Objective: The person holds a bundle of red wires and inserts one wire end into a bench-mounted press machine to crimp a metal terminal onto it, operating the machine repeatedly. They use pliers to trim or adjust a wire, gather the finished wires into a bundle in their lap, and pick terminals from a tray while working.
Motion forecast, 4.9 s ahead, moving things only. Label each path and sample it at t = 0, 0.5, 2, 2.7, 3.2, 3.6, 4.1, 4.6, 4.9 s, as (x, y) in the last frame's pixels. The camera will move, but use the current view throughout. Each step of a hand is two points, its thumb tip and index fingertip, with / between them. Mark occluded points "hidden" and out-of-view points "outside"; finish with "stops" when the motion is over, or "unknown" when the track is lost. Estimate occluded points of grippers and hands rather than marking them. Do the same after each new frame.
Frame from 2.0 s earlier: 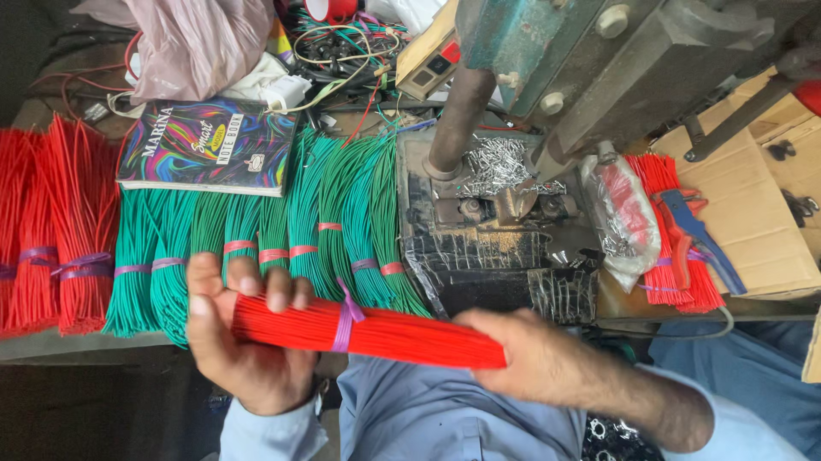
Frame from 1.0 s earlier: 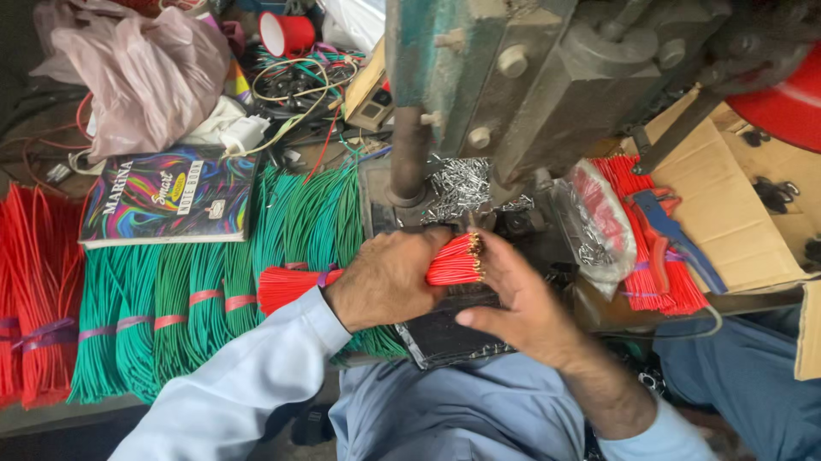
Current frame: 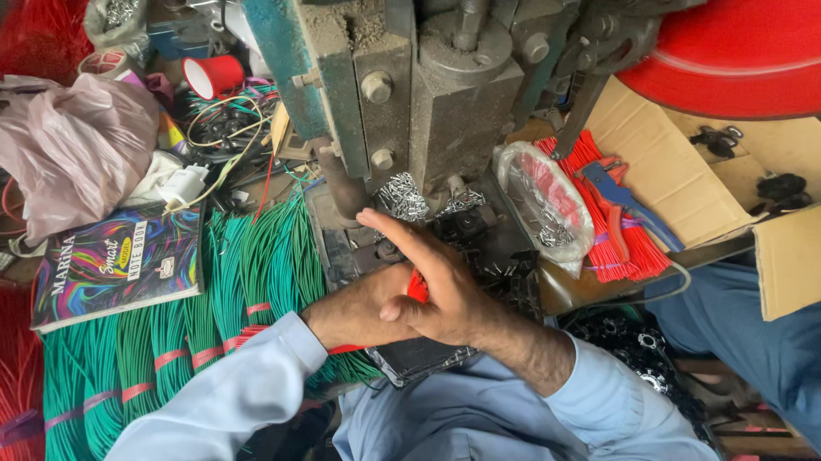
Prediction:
bundle of red wires: (353, 327) (364, 321) (365, 305) (366, 304) (366, 298) (363, 287) (362, 269) (363, 258) (374, 251)
handful of small silver terminals: hidden hidden hidden hidden hidden (556, 225) (496, 267) (487, 270) (484, 263)
left hand: (428, 325)/(435, 305) (429, 320)/(436, 281) (425, 289)/(414, 273) (426, 288)/(415, 271) (418, 296)/(418, 285) (415, 283)/(418, 270) (409, 255)/(410, 244) (411, 243)/(413, 227) (420, 237)/(422, 227)
right hand: (381, 314)/(377, 210) (413, 308)/(418, 249) (599, 232)/(571, 218) (543, 247)/(530, 206) (554, 245)/(541, 231) (561, 215)/(550, 206) (514, 268)/(501, 263) (510, 280)/(482, 259) (504, 277)/(496, 267)

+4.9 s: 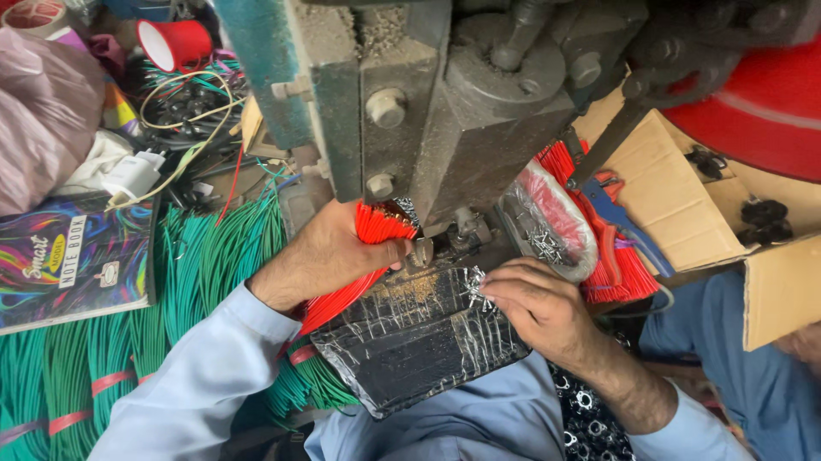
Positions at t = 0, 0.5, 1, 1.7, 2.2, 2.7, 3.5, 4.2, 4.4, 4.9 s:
right hand: (494, 296)/(486, 286) (473, 243)/(466, 237) (442, 248)/(444, 242) (439, 249)/(452, 254) (441, 252)/(438, 246) (479, 290)/(479, 280) (480, 261)/(479, 250) (435, 235)/(431, 232) stops

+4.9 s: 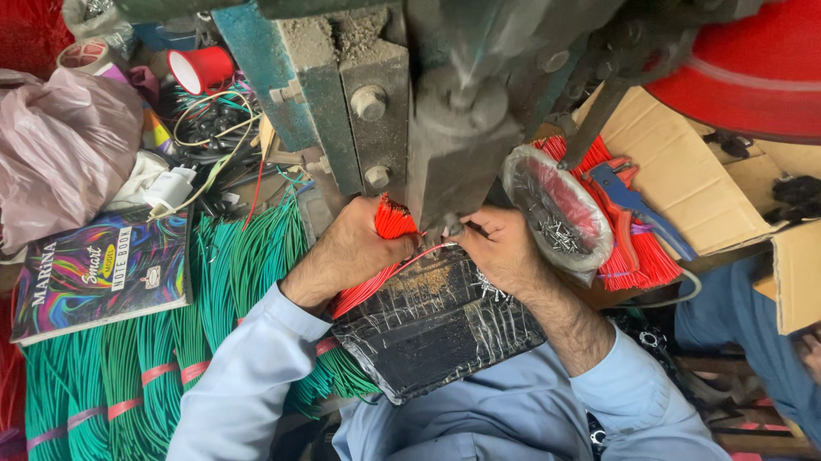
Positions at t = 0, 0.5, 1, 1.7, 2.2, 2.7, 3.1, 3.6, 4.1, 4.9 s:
right hand: (449, 232)/(447, 226) (485, 251)/(478, 244) (493, 252)/(486, 242) (448, 232)/(445, 231) (460, 248)/(454, 238) (478, 254)/(474, 246) (459, 231)/(452, 225) (448, 234)/(444, 229) (448, 232)/(444, 228) (467, 253)/(459, 246)

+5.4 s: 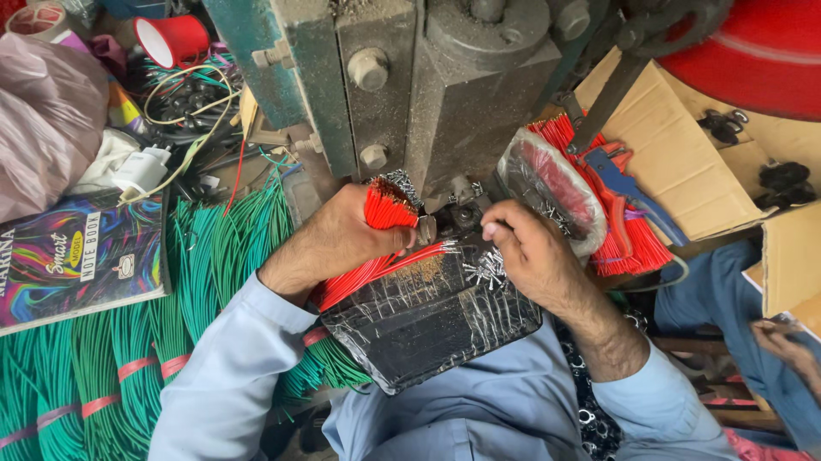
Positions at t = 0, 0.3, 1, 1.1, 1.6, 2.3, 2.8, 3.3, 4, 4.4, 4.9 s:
right hand: (487, 230)/(484, 220) (453, 223)/(447, 214) (441, 218)/(440, 215) (441, 218)/(440, 215) (442, 226)/(437, 219) (484, 252)/(484, 243) (446, 217)/(442, 211) (443, 217)/(441, 213) (476, 251)/(472, 245) (451, 219)/(447, 211) (442, 220)/(439, 216)

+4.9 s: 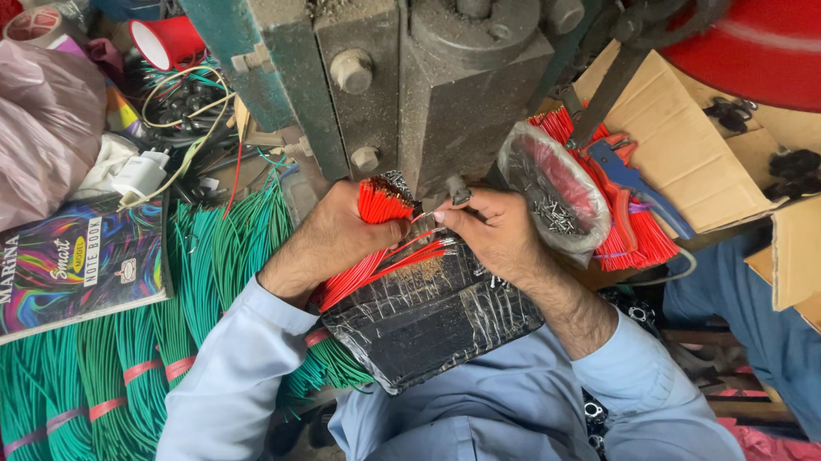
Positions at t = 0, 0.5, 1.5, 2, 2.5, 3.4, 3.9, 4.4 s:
right hand: (442, 217)/(440, 213) (443, 223)/(437, 214) (480, 216)/(469, 212) (442, 217)/(443, 216) (442, 218)/(445, 215) (494, 248)/(484, 237) (505, 218)/(500, 215) (450, 213)/(448, 209)

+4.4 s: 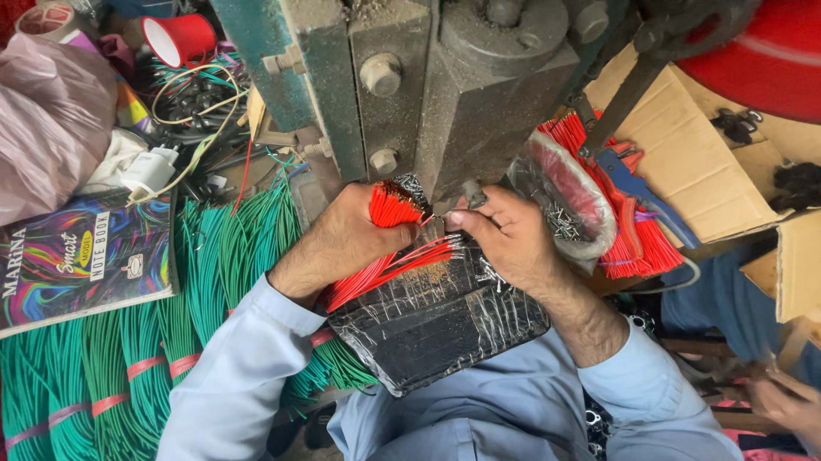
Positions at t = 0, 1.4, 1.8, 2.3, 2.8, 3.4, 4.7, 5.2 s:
right hand: (457, 217)/(454, 213) (505, 246)/(498, 233) (512, 243)/(509, 235) (505, 247)/(517, 244) (467, 217)/(457, 212) (458, 221)/(449, 210) (451, 218)/(449, 214) (501, 235)/(494, 226)

